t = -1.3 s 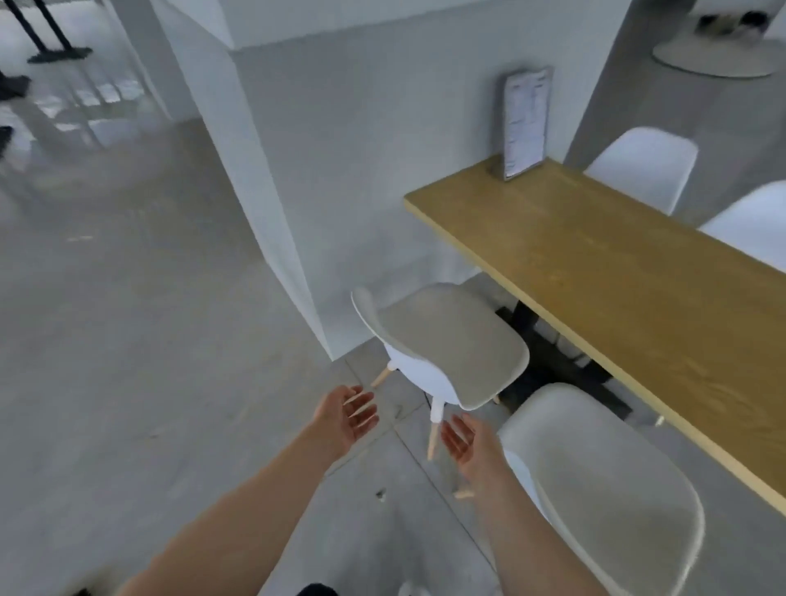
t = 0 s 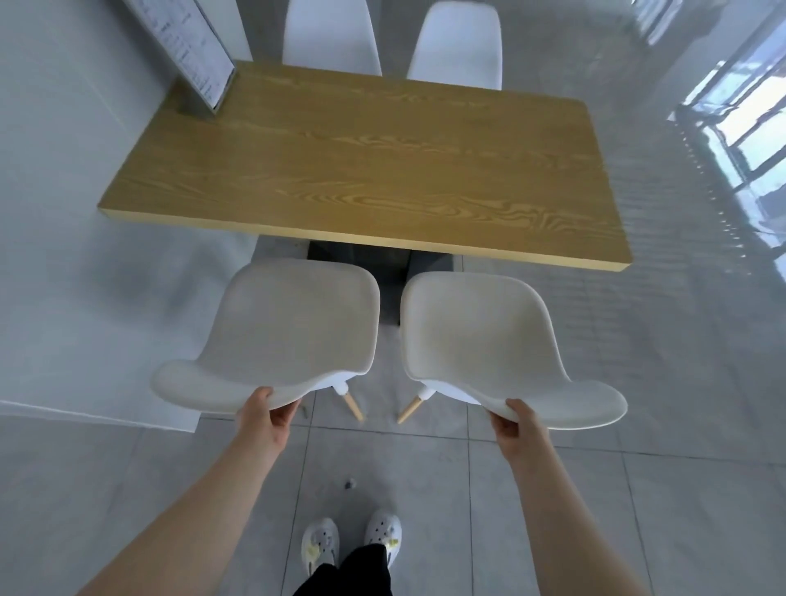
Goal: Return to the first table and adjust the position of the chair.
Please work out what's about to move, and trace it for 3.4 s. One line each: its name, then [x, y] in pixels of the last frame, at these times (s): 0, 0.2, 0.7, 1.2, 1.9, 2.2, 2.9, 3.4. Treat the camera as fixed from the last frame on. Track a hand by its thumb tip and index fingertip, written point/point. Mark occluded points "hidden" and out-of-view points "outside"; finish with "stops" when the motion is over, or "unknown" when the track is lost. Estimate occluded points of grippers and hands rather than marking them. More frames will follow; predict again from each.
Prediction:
white chair with wooden legs: [285, 342] [286, 342] [291, 337] [293, 336] [296, 342] [295, 342] [280, 344] [253, 372]
white chair with wooden legs: [494, 354] [492, 357] [490, 354] [488, 358] [493, 358] [493, 357] [482, 360] [478, 389]
left hand: [277, 388]/[274, 381] [276, 388]/[273, 382] [278, 384]/[269, 379] [281, 387]/[274, 378] [278, 389]/[273, 382] [281, 387]/[278, 381] [282, 393]/[298, 402] [306, 296]/[319, 303]
right hand: [505, 400]/[515, 388] [494, 402]/[502, 393] [480, 400]/[489, 391] [479, 411]/[487, 399] [481, 403]/[484, 394] [483, 403]/[487, 395] [476, 406]/[470, 406] [455, 313]/[451, 301]

